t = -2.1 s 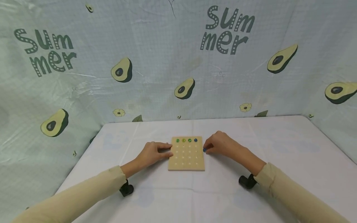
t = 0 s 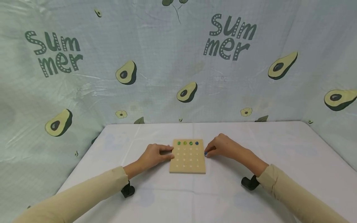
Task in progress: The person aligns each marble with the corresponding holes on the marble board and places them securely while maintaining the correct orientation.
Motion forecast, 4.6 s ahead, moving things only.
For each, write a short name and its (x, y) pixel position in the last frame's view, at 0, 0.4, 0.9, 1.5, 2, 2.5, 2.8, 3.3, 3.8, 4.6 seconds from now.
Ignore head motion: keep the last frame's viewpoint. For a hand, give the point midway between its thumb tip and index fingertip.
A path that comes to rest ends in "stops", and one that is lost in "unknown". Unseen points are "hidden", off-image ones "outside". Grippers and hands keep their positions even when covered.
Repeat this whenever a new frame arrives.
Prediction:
blue glass marble: (206, 154) (200, 150) (189, 145) (180, 146) stops
right hand: (204, 155) (199, 152) (187, 147) (178, 147) (176, 148) (176, 148) (176, 148) (191, 141) (220, 140) (220, 144)

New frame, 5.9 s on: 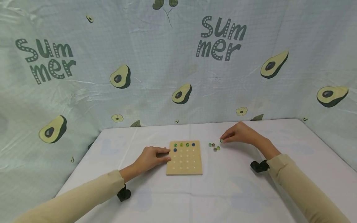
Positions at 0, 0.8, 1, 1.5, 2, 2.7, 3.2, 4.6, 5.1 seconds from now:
green glass marble: (221, 141) (219, 142) (217, 143) (211, 147) (200, 148) (189, 150) (182, 148) stops
right hand: (220, 141) (217, 143) (216, 144) (210, 148) (199, 150) (187, 151) (180, 148) stops

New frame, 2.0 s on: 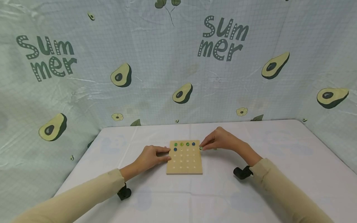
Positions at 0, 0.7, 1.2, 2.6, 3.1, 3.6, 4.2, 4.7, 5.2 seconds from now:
green glass marble: (201, 148) (189, 149) (183, 147) stops
right hand: (200, 149) (187, 151) (181, 148) (178, 148) (179, 148) (201, 139) (219, 148) stops

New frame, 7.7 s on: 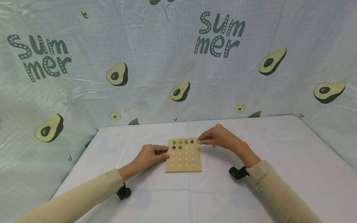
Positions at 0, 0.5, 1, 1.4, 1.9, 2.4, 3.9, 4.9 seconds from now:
yellow-green glass marble: (198, 142) (194, 142) (191, 143) (190, 144) (187, 144) stops
right hand: (197, 143) (193, 144) (190, 145) (188, 146) (186, 146) (184, 146) (210, 143) (208, 141)

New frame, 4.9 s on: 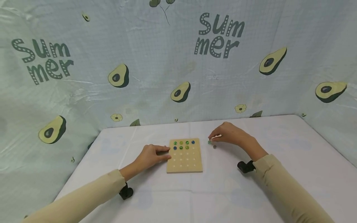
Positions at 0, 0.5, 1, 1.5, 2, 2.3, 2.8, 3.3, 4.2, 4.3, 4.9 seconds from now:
dark brown glass marble: (210, 140) (206, 140) (203, 140) (201, 142) (197, 143) (195, 144) (193, 145) stops
right hand: (209, 141) (204, 141) (202, 142) (200, 143) (196, 145) (193, 145) (191, 146) (191, 147) (192, 147) (194, 145) (213, 146)

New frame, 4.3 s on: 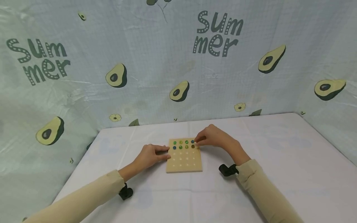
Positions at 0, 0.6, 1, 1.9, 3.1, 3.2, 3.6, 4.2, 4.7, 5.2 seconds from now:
clear amber-swirl glass marble: (214, 145) (214, 145) (214, 146) (208, 145) (193, 146) (194, 146) (190, 147) (183, 148) (180, 151) (176, 152)
right hand: (194, 145) (213, 145) (212, 147) (206, 147) (192, 148) (191, 148) (189, 149) (181, 149) (178, 152) (174, 153)

